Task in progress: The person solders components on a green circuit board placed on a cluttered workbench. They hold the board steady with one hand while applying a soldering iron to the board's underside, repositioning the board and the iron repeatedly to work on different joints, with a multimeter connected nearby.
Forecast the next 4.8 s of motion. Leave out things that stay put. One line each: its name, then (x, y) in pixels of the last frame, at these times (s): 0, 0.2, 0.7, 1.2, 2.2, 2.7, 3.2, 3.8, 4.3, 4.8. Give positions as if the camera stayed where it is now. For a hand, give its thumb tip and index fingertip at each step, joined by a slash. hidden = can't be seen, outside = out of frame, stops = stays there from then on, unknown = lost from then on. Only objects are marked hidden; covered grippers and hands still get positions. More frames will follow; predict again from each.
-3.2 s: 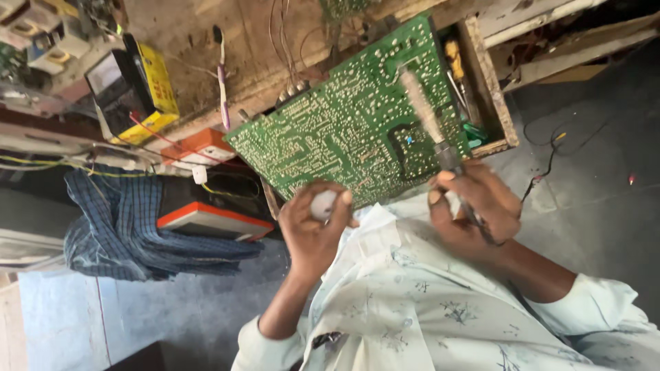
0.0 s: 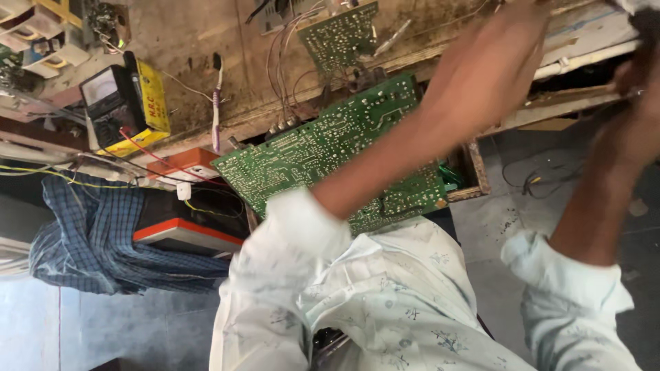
soldering iron: (645, 19) (585, 101) (466, 165) (445, 164) (431, 163) (424, 165) (422, 164) (421, 161) (421, 158) (423, 156)
small white solder wire spool: hidden (402, 136) (346, 133) (344, 130) (341, 127) stops
right hand: (656, 61)/(629, 62) (615, 134)/(602, 121) (485, 182)/(488, 170) (460, 180)/(467, 165) (439, 179)/(450, 164) (426, 181)/(441, 162) (423, 182)/(440, 163) (423, 179)/(438, 157) (424, 177)/(438, 154) (426, 175)/(442, 149)

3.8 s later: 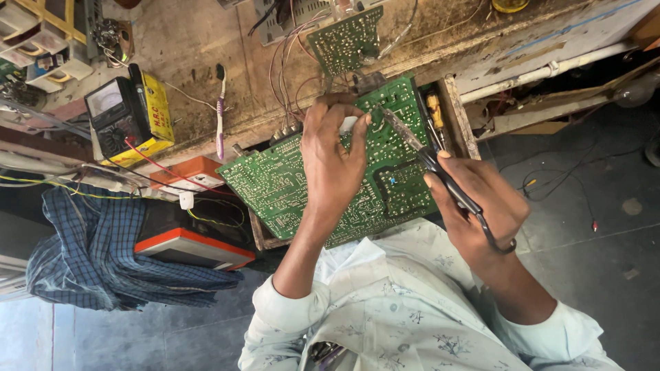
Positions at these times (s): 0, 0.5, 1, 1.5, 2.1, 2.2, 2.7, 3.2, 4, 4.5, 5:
soldering iron: (428, 158) (428, 155) (431, 152) (431, 152) (443, 151) (440, 154) (438, 156) (414, 166) (411, 157) (434, 150) (441, 146)
small white solder wire spool: (349, 125) (348, 124) (349, 124) (350, 124) (349, 127) (348, 127) (347, 128) (344, 123) (342, 114) (346, 127) (357, 135)
left hand: (364, 119)/(356, 118) (364, 120)/(358, 118) (364, 119)/(359, 116) (365, 118)/(359, 117) (366, 122)/(359, 120) (367, 124)/(359, 121) (367, 125)/(359, 121) (361, 116)/(354, 117) (361, 108)/(353, 106) (363, 125)/(357, 121) (373, 133)/(367, 127)
right hand: (430, 175)/(445, 152) (431, 173)/(445, 150) (433, 170)/(448, 144) (433, 170)/(447, 143) (447, 165)/(462, 140) (445, 170)/(459, 144) (443, 174)/(457, 148) (414, 187)/(430, 164) (405, 166)/(429, 156) (436, 159)/(454, 152) (447, 151)/(462, 140)

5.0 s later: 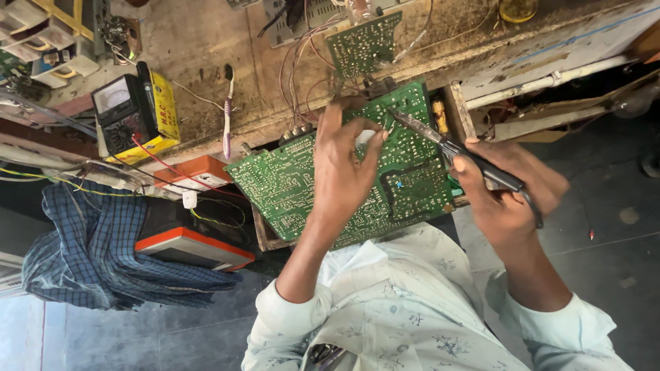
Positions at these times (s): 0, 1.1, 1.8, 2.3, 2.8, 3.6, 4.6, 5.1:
soldering iron: (451, 148) (457, 122) (461, 125) (451, 146) (448, 158) (461, 145) (478, 172) (469, 172)
small white solder wire spool: (365, 137) (364, 134) (354, 120) (352, 110) (353, 119) (359, 134) (326, 175) (254, 294)
large green circuit board: (348, 170) (348, 169) (347, 169) (346, 169) (346, 170) (347, 169) (371, 166) (371, 166)
left hand: (381, 135)/(375, 129) (378, 131)/(372, 126) (367, 115)/(360, 110) (364, 105)/(359, 103) (369, 113)/(362, 111) (378, 130)/(371, 126) (348, 178)/(335, 168) (258, 293)/(253, 288)
right hand: (457, 153)/(472, 143) (471, 146)/(466, 109) (466, 138)/(479, 112) (455, 158)/(475, 138) (447, 167)/(467, 152) (466, 154)/(482, 138) (491, 174)/(504, 160) (499, 159)/(501, 152)

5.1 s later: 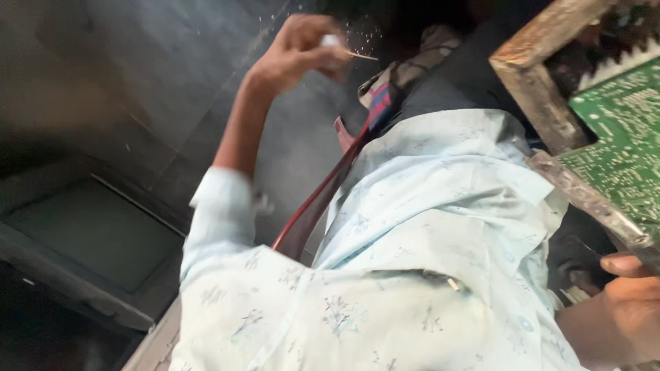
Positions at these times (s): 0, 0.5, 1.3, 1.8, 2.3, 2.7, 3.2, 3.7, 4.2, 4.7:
soldering iron: (631, 233) outside outside outside outside outside outside outside stops
small white solder wire spool: (331, 43) outside outside outside outside outside outside outside outside outside
large green circuit board: (624, 149) (624, 149) (624, 149) outside outside outside stops
left hand: (340, 50)/(335, 33) outside outside outside outside outside outside outside outside outside

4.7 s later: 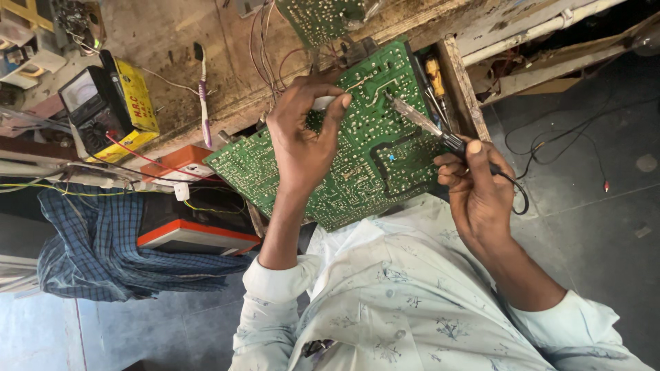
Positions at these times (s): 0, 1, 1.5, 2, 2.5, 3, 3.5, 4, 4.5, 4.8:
soldering iron: (453, 143) (417, 175) (412, 170) (410, 170) (408, 170) (403, 170) (398, 171) (395, 172) stops
small white solder wire spool: (324, 102) (315, 103) (314, 102) stops
left hand: (346, 96)/(335, 93) (337, 98)/(327, 93) (334, 97)/(325, 93) (335, 96)/(326, 92) (334, 95)/(324, 92) (333, 96)/(324, 92) (332, 96)/(323, 94) stops
right hand: (479, 146)/(459, 141) (419, 189)/(423, 181) (410, 184)/(407, 180) (411, 183)/(404, 181) (409, 184)/(402, 182) (403, 189)/(398, 178) (402, 194)/(389, 177) (398, 194)/(389, 177) (396, 195)/(386, 178) (394, 195)/(384, 177)

